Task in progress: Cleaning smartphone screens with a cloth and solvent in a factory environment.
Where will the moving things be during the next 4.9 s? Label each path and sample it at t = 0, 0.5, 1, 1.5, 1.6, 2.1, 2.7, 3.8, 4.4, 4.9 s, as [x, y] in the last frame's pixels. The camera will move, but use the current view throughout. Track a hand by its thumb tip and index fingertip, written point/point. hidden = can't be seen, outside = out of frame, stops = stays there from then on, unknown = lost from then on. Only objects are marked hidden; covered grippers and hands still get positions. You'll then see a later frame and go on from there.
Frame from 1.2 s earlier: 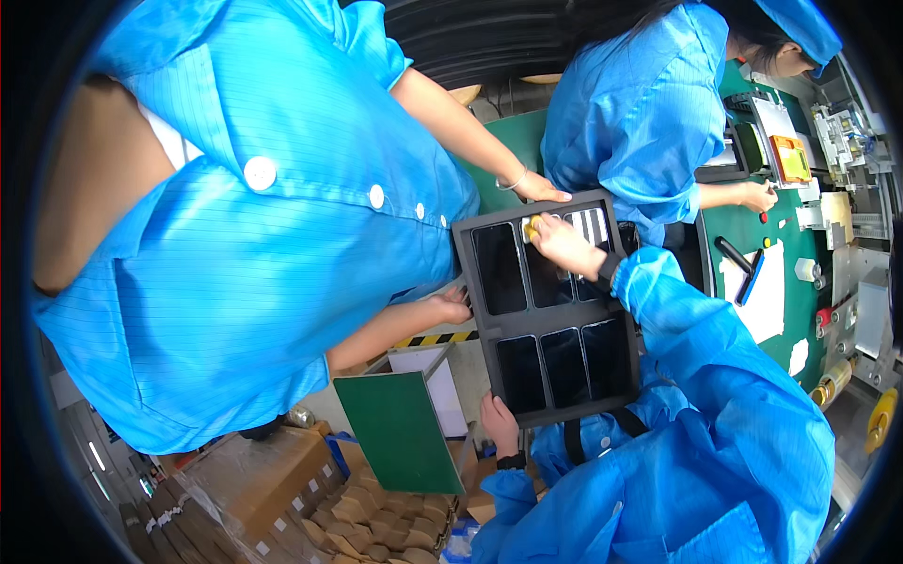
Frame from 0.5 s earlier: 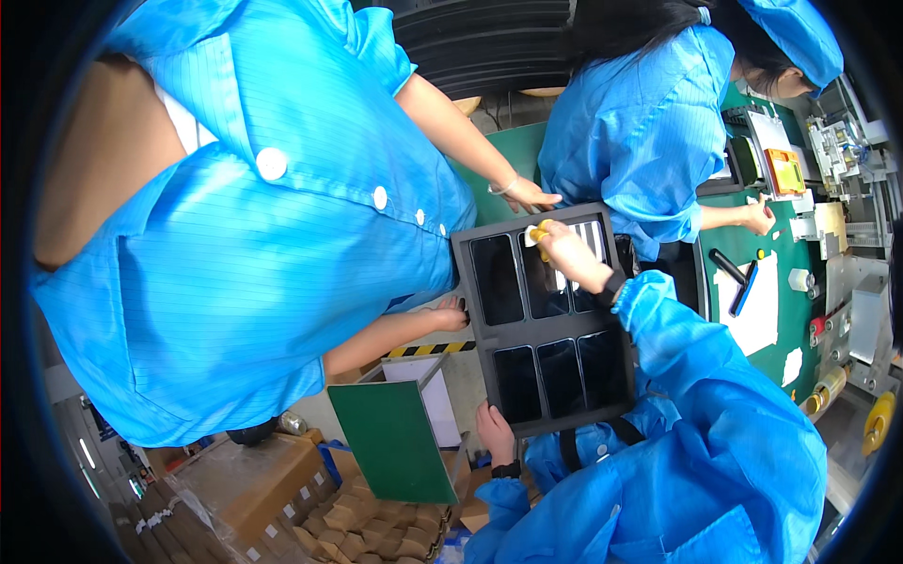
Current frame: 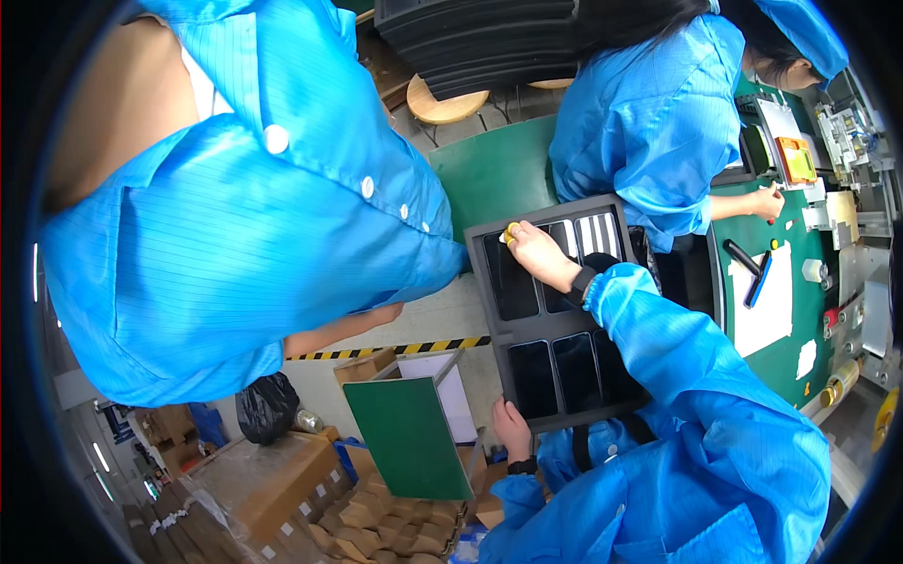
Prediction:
small white wiping cloth: [505, 237] [500, 270] [573, 220] [573, 221] [580, 262] [593, 220] [594, 209] [607, 285] [581, 283] [595, 299]
right hand: [516, 250]/[516, 245] [518, 280]/[508, 269] [584, 238]/[578, 229] [588, 240]/[583, 232] [596, 275]/[591, 269] [601, 239]/[600, 233] [599, 222]/[599, 218] [612, 294]/[614, 291] [594, 292]/[587, 285] [607, 305]/[603, 301]

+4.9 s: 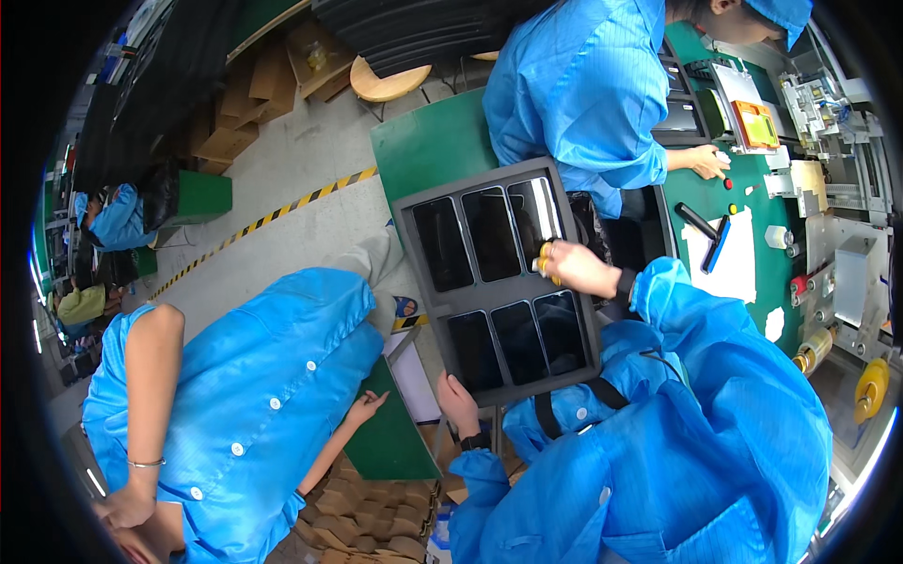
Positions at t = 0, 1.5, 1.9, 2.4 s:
small white wiping cloth: [538, 265] [536, 260] [521, 191] [523, 208]
right hand: [551, 271]/[546, 267] [554, 271]/[550, 267] [530, 196]/[529, 193] [523, 209]/[534, 202]

